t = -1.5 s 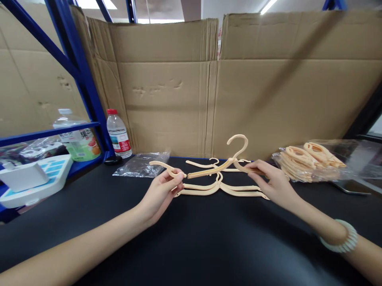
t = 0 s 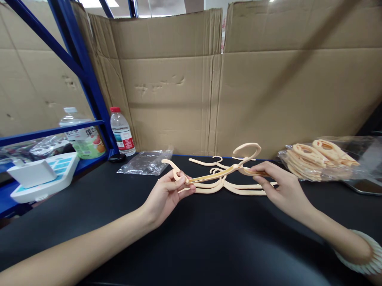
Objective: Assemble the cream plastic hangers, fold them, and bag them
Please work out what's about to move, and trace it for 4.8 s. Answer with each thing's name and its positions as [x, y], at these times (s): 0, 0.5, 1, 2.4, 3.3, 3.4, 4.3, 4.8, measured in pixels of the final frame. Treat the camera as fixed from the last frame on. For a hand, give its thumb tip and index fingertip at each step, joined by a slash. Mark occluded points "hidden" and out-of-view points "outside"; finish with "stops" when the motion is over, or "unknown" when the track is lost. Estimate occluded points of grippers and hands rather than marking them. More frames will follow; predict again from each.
cream folding hanger: [237, 167] [237, 167] [232, 174] [224, 178] [224, 188] stops
cream hanger end piece: [174, 167] [173, 167] [171, 171] [172, 193] [168, 190] [168, 190] [173, 185] [172, 186]
left hand: [188, 179]/[182, 180] [186, 179]/[180, 180] [184, 180]/[180, 182] [215, 257]/[226, 254] [209, 230]/[219, 209] [210, 230]/[219, 205] [210, 222]/[220, 195] [210, 228]/[228, 219]
right hand: [257, 175]/[250, 174] [256, 176]/[250, 174] [256, 179]/[247, 177] [249, 188]/[246, 191] [244, 193]/[237, 180] [243, 194]/[236, 178] [249, 180]/[236, 172] [249, 160]/[250, 157]

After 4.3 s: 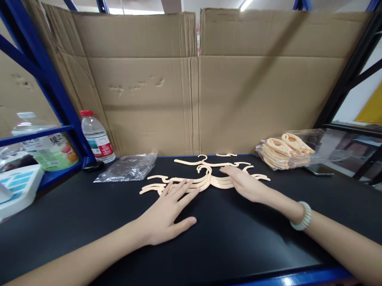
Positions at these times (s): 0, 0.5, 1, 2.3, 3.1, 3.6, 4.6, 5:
cream folding hanger: [202, 163] [202, 163] [202, 163] [210, 148] [218, 165] [217, 168] [210, 177] [208, 177]
cream folding hanger: [210, 180] [202, 181] stops
cream hanger end piece: [227, 155] [227, 155] [221, 149] [151, 177] [156, 166] [156, 167] [156, 175] [152, 174]
left hand: [194, 220]/[204, 193] [194, 226]/[211, 214] [192, 224]/[207, 213] [171, 177]/[169, 182] [172, 176]/[170, 178] [172, 177]/[169, 178] [169, 190]/[164, 186] [167, 188]/[163, 184]
right hand: [230, 176]/[219, 170] [231, 157]/[232, 154] [230, 151]/[227, 153] [226, 158]/[227, 159] [233, 169]/[228, 168] [233, 171]/[226, 170] [235, 177]/[224, 175] [234, 181]/[222, 178]

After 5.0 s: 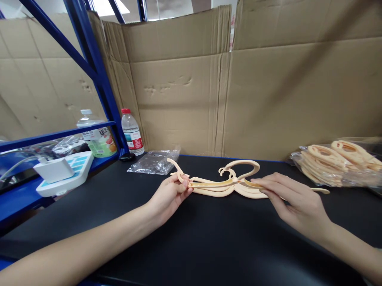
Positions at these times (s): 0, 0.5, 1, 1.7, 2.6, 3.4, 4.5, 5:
cream folding hanger: [232, 191] [232, 191] [232, 191] [237, 186] [234, 169] stops
cream folding hanger: [236, 180] [239, 164] [233, 181] [237, 191] [233, 173] stops
cream folding hanger: [231, 187] [231, 187] [231, 187] [238, 182] [234, 166] stops
cream folding hanger: [230, 181] [230, 181] [230, 181] [237, 178] [234, 163] [231, 164] stops
cream hanger end piece: [179, 186] [179, 186] [179, 186] [180, 181] [187, 167] stops
cream hanger end piece: [178, 169] [174, 171] [180, 195] [181, 185] [186, 169] stops
left hand: [190, 185]/[187, 181] [190, 177]/[188, 176] [226, 263]/[244, 246] [219, 239]/[225, 204] [210, 202]/[216, 184] [208, 204]/[219, 190] [173, 164]/[165, 156] [183, 173]/[187, 164]
right hand: [268, 190]/[254, 184] [264, 185]/[254, 178] [259, 192]/[255, 195] [251, 204]/[244, 183] [238, 183]/[238, 167] [244, 193]/[239, 193] [247, 198]/[238, 195] [250, 200]/[240, 195]

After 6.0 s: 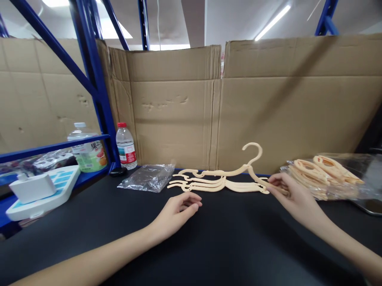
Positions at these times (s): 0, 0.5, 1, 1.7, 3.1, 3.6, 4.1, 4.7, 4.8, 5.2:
cream folding hanger: [247, 168] [227, 187] [225, 186] [225, 187] [222, 223] stops
cream hanger end piece: [192, 172] [191, 196] [191, 194] [191, 192] [209, 203] [213, 203] [215, 202] [219, 208] stops
left hand: [199, 205]/[202, 201] [200, 206]/[200, 187] [200, 197]/[198, 208] [198, 195]/[197, 204] [213, 208]/[208, 213] [215, 212]/[216, 211] [218, 215]/[221, 209] [210, 223]/[220, 212] [210, 228]/[221, 215] [211, 231]/[219, 217]
right hand: [267, 185]/[268, 183] [258, 205]/[245, 200] [263, 196]/[262, 198] [258, 199]/[252, 186] [248, 219]/[239, 203] [248, 244]/[225, 217] [249, 255]/[225, 219] [245, 251]/[227, 211] [245, 250]/[227, 210] [245, 241]/[228, 208]

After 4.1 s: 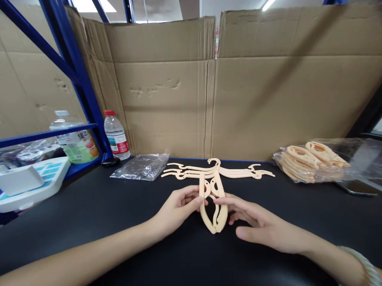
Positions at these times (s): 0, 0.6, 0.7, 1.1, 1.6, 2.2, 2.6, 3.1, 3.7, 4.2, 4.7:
cream folding hanger: [218, 173] [218, 173] [218, 173] [218, 173] [218, 173] [218, 173] [218, 173] [218, 173] [222, 172] [230, 158] [217, 171]
cream hanger end piece: [174, 174] [174, 174] [174, 174] [174, 174] [174, 174] [174, 174] [174, 174] [174, 174] [176, 174] [179, 169] [192, 171]
left hand: [208, 200]/[212, 195] [201, 208]/[212, 198] [201, 212]/[212, 200] [203, 215]/[211, 202] [203, 211]/[210, 197] [201, 210]/[208, 195] [199, 211]/[205, 196] [196, 203]/[199, 194] [191, 198]/[196, 193] [186, 188]/[186, 173] [191, 190]/[189, 168]
right hand: [236, 235]/[215, 203] [234, 231]/[218, 197] [234, 230]/[218, 195] [235, 222]/[219, 193] [234, 223]/[218, 196] [234, 223]/[218, 198] [235, 226]/[219, 201] [252, 185]/[244, 174] [250, 181]/[250, 184] [254, 175]/[253, 172] [248, 186]/[243, 185]

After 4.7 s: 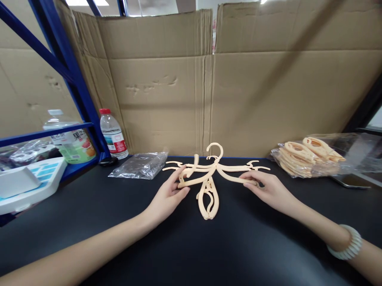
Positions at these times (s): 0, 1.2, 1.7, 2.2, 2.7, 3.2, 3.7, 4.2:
cream folding hanger: [215, 168] [214, 167] [216, 176] [220, 224] [219, 218] [221, 217] [221, 212] [219, 215]
cream hanger end piece: [191, 169] [186, 182] [184, 179] [204, 196] hidden hidden hidden hidden
left hand: [190, 187]/[187, 166] [192, 183]/[193, 187] [189, 180]/[188, 179] [207, 196]/[202, 185] [205, 198]/[196, 183] [211, 206]/[208, 202] [211, 204]/[207, 198] [211, 206]/[208, 203]
right hand: [246, 182]/[242, 181] [255, 176]/[246, 169] [250, 175]/[243, 169] [236, 190]/[241, 187] [233, 212]/[216, 199] [233, 218]/[215, 202] [235, 218]/[225, 211] [233, 237]/[212, 196]

